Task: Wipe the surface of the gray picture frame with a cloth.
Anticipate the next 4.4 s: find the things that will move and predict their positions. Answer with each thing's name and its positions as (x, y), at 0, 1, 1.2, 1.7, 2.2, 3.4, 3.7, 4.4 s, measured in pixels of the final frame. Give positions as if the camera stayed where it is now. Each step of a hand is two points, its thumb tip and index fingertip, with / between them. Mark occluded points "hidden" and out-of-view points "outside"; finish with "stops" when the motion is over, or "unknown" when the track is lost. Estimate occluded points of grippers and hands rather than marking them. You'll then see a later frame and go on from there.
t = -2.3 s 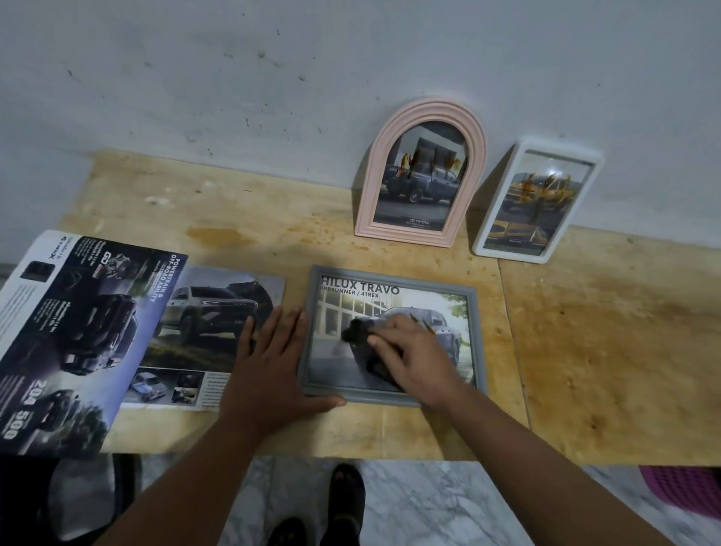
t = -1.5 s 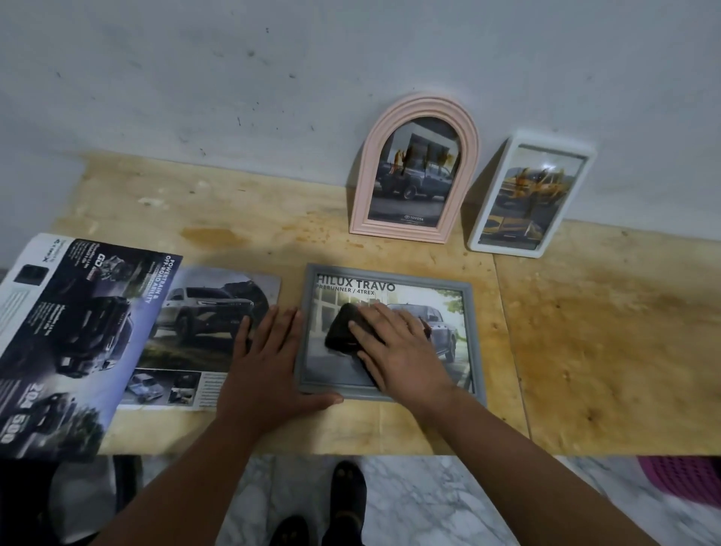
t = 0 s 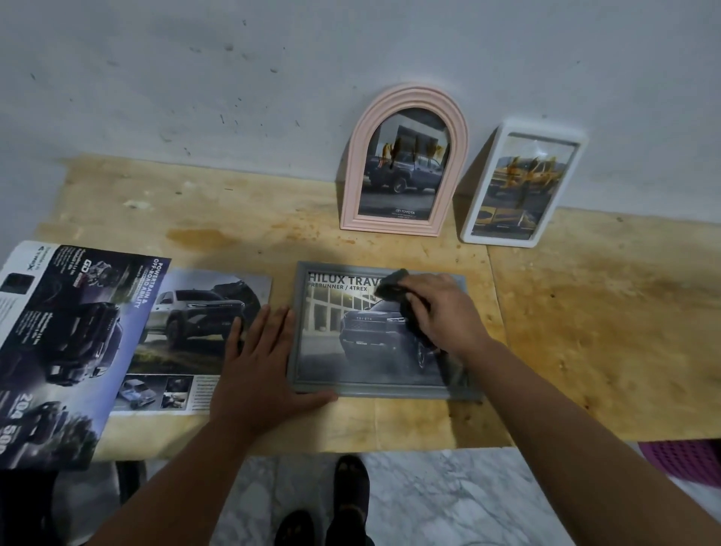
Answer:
dark cloth: (406, 302) (399, 364) (394, 359) (409, 337) (403, 340) (422, 314) (400, 376) (429, 353)
right hand: (413, 295)/(400, 280) (412, 371)/(397, 361) (400, 376)/(391, 348) (417, 342)/(398, 315) (420, 356)/(402, 329) (415, 327)/(420, 300) (418, 393)/(395, 367) (443, 351)/(420, 330)

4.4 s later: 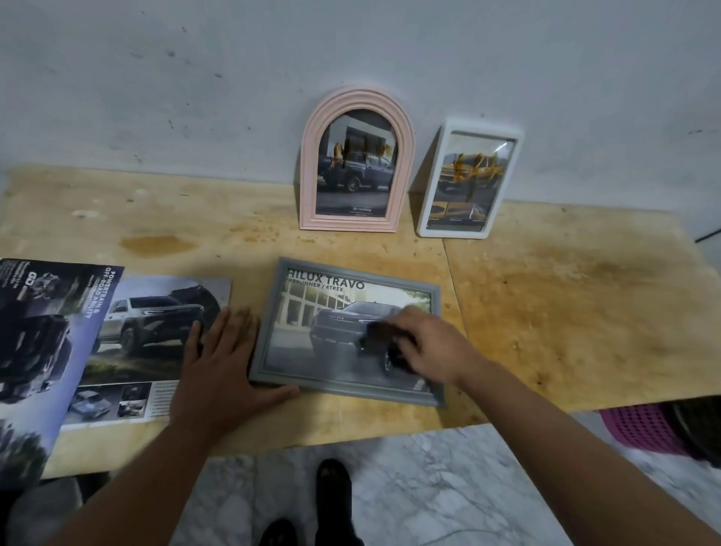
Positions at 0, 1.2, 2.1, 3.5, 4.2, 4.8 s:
gray picture frame: (351, 331) (330, 317) stops
dark cloth: (389, 342) (374, 332) (397, 305) (329, 282) (324, 284) (278, 365)
left hand: (297, 385)/(254, 317) (294, 379)/(247, 308) (294, 378)/(245, 309) (291, 379)/(242, 308) (292, 382)/(242, 307) (288, 380)/(243, 319)
right hand: (402, 339)/(379, 321) (390, 332)/(367, 310) (400, 319)/(397, 288) (322, 299)/(322, 280) (334, 289)/(319, 268) (296, 357)/(274, 351)

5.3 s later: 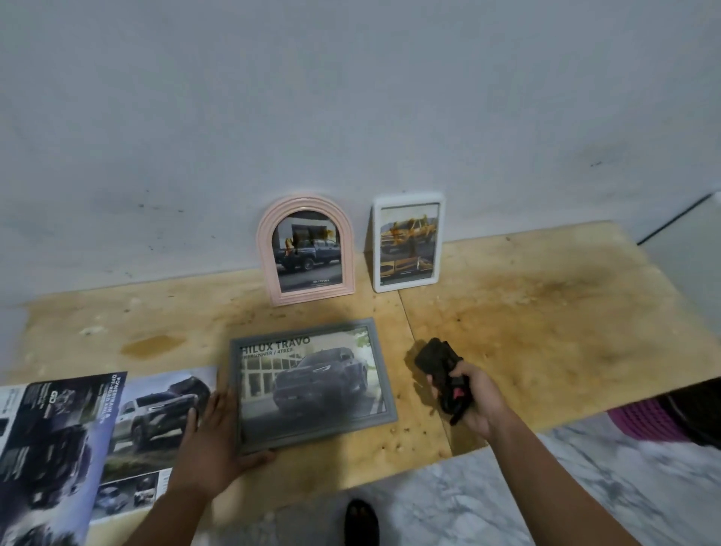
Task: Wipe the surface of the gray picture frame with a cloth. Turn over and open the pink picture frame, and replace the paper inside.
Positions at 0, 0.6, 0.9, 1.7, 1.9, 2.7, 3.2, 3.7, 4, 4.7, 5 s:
gray picture frame: (310, 383) (315, 384) (314, 382) (288, 387) (255, 377) (164, 274) (161, 266) stops
pink arched picture frame: (306, 250) (306, 250) (306, 250) (306, 250) (306, 250) (306, 250) (306, 250) (303, 249) (305, 259) (343, 342) (338, 389)
dark truck picture with white back: (306, 252) (306, 252) (306, 252) (306, 252) (306, 252) (306, 252) (306, 252) (304, 252) (306, 261) (342, 343) hidden
left hand: (274, 449)/(228, 388) (294, 494)/(241, 436) (268, 445)/(239, 412) (223, 376)/(227, 396) (177, 369)/(185, 394) (80, 282)/(80, 281) (121, 294)/(124, 298) (274, 275)/(265, 267) (271, 278)/(271, 275) (301, 361)/(303, 347) (317, 431)/(332, 397)
right hand: (450, 377)/(438, 369) (474, 379)/(483, 374) (460, 362)/(464, 345) (355, 390)/(358, 382) (319, 380)/(331, 366) (232, 288)/(242, 267) (253, 309)/(257, 292) (344, 254)/(361, 237) (332, 254)/(338, 239) (401, 329)/(386, 334) (414, 364)/(401, 372)

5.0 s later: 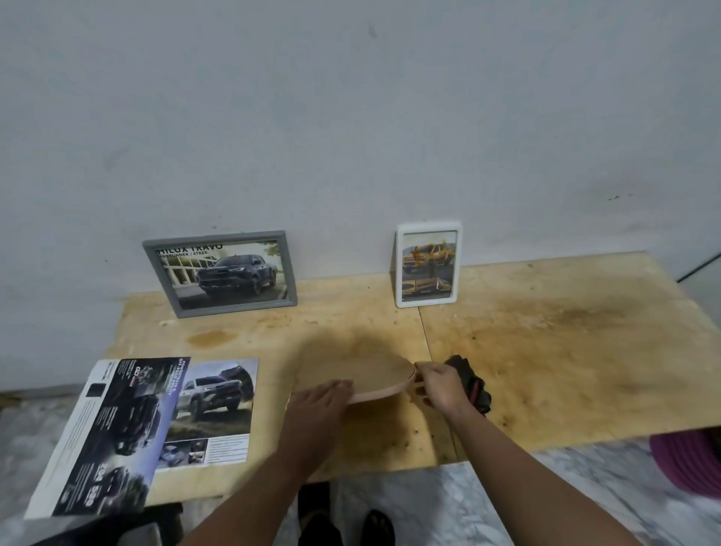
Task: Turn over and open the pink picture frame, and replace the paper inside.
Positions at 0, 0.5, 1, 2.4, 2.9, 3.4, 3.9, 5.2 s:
pink arched picture frame: (355, 383) (352, 409) (352, 408) (352, 406) (352, 402) (353, 405) stops
brown arched backing board: (353, 375) (353, 404) (353, 405) (359, 327) (346, 315) stops
left hand: (335, 414)/(350, 389) (332, 461)/(339, 440) (319, 423)/(309, 403) (300, 401)/(298, 392) (302, 404)/(301, 395) (322, 425)/(306, 410) (325, 436)/(310, 409) (328, 438)/(311, 411)
right hand: (423, 368)/(411, 374) (404, 407)/(410, 400) (395, 395)/(399, 388) (410, 321)/(403, 325) (392, 311)/(393, 306) (377, 410)/(393, 389) (377, 412)/(398, 385) (370, 422)/(393, 384)

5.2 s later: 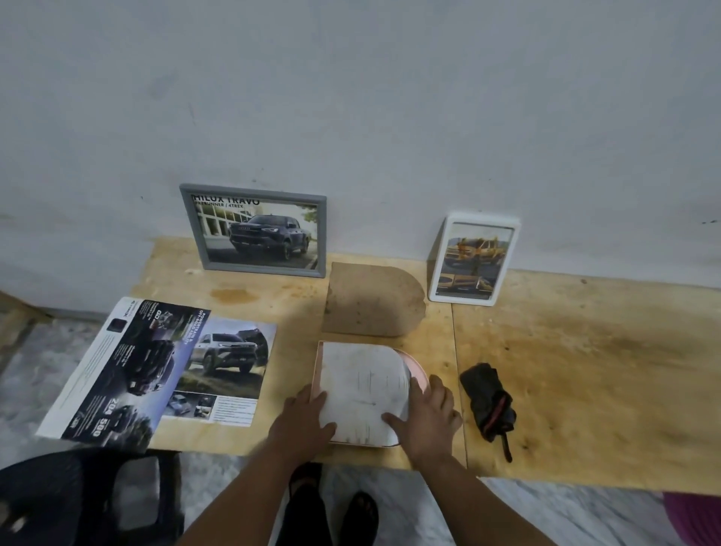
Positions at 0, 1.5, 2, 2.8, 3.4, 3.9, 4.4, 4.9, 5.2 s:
dark truck picture with white back: (363, 394) (107, 385) (119, 383) stops
arched white truck picture: (223, 369) (223, 369) (230, 380) (237, 381) (249, 381) (328, 356) (368, 403) stops
left hand: (336, 423)/(323, 390) (69, 423)/(62, 438) (117, 439)/(118, 417) (127, 442)/(120, 409) (130, 441)/(121, 411) (260, 366)/(261, 367) (321, 392)/(322, 386) (330, 393)/(324, 384) (327, 400)/(317, 381)
right hand: (383, 415)/(413, 381) (155, 340)/(150, 323) (211, 371)/(239, 323) (213, 364)/(248, 321) (218, 374)/(247, 328) (303, 347)/(332, 343) (410, 408)/(416, 410) (404, 405)/(418, 402) (406, 403)/(421, 396)

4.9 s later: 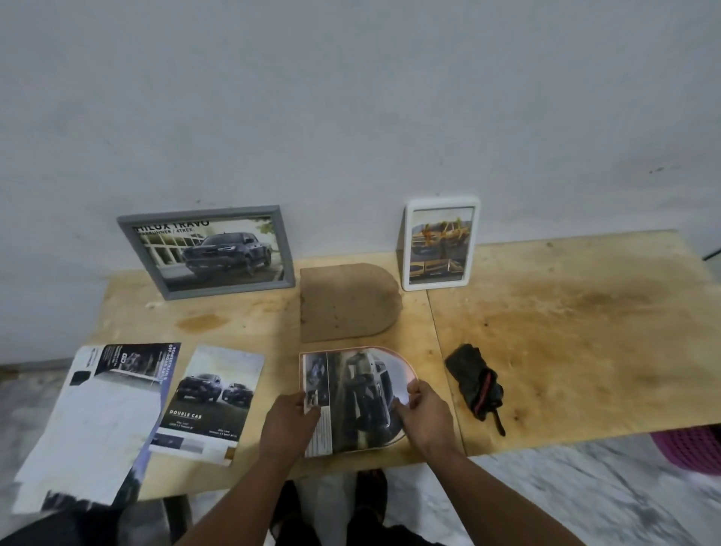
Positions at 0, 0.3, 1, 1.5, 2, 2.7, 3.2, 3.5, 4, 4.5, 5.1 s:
brown arched backing board: (349, 301) (349, 301) (349, 301) (349, 300) (349, 294) (371, 374) (362, 399) (361, 396) (358, 397) (355, 396) (356, 391)
arched white truck picture: (356, 401) (358, 400) (366, 415) (366, 415) (366, 415) (366, 415) hidden hidden hidden hidden hidden
left hand: (318, 406)/(311, 396) (316, 413)/(303, 395) (335, 454)/(308, 386) (325, 448)/(314, 395) (323, 443)/(305, 395) (325, 453)/(302, 403) (318, 466)/(302, 406) (324, 455)/(302, 405) (317, 453)/(301, 409) (309, 444)/(310, 396) (314, 438)/(318, 393)
right hand: (394, 402)/(406, 396) (395, 400)/(409, 390) (387, 317)/(391, 325) (378, 311)/(406, 312) (384, 306)/(391, 311) (422, 379)/(419, 359) (410, 408)/(420, 372) (410, 409)/(419, 375) (398, 409)/(420, 372) (396, 406)/(390, 370) (399, 418)/(381, 371)

